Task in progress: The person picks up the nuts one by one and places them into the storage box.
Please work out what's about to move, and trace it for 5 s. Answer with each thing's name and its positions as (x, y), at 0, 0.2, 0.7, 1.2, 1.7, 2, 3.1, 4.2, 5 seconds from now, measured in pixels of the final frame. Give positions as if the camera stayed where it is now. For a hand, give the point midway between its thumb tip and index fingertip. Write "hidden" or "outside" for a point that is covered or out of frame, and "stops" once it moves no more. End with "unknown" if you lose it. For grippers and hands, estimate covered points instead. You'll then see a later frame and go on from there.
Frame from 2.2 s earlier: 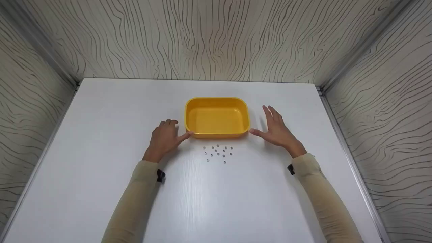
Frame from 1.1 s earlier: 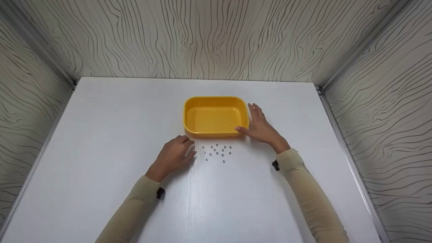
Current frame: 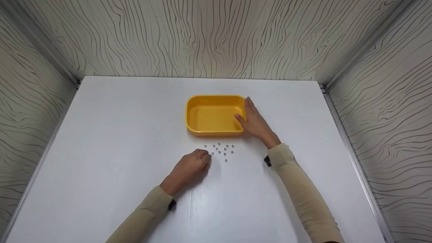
left hand: (214, 165) (215, 164) (212, 165) (211, 165) (211, 166) (212, 165) (212, 165) (215, 163) (219, 156)

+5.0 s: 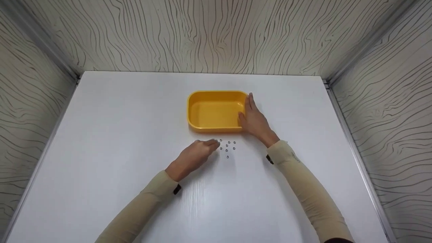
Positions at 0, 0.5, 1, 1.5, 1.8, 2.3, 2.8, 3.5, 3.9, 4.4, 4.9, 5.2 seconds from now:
left hand: (221, 153) (226, 139) (228, 128) (225, 120) (224, 112) (221, 110) (217, 108) (215, 105) (216, 107) (223, 120) (225, 130) (224, 144)

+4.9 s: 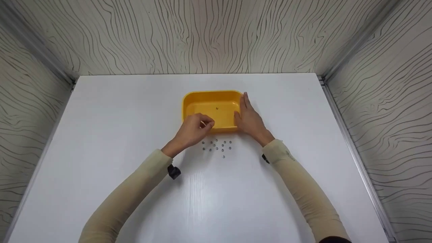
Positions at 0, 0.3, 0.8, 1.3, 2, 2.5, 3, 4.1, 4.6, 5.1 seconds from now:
left hand: (220, 130) (220, 144) (213, 155) (210, 157) (208, 156) (208, 159) (207, 159) (209, 157) (206, 154) (209, 153)

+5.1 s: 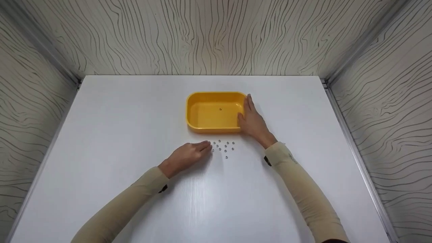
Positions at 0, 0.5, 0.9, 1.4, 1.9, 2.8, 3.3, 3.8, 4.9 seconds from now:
left hand: (212, 154) (216, 148) (216, 142) (218, 133) (218, 125) (212, 114) (212, 111) (213, 111) (220, 127)

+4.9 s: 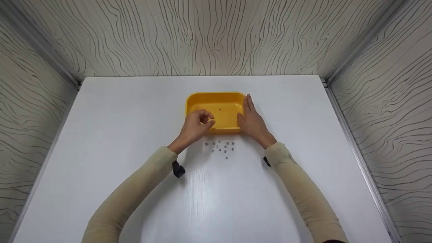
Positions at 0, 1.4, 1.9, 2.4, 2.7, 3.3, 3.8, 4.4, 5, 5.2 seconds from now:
left hand: (219, 127) (215, 151) stops

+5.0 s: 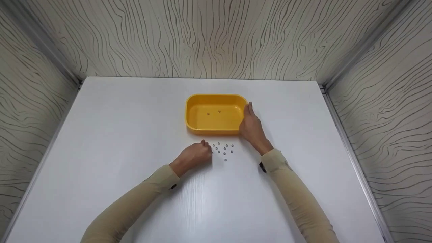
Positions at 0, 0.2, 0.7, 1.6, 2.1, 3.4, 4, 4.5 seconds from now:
left hand: (210, 153) (211, 153) (210, 156) (214, 151) (219, 145) (225, 126) (222, 117) (216, 116)

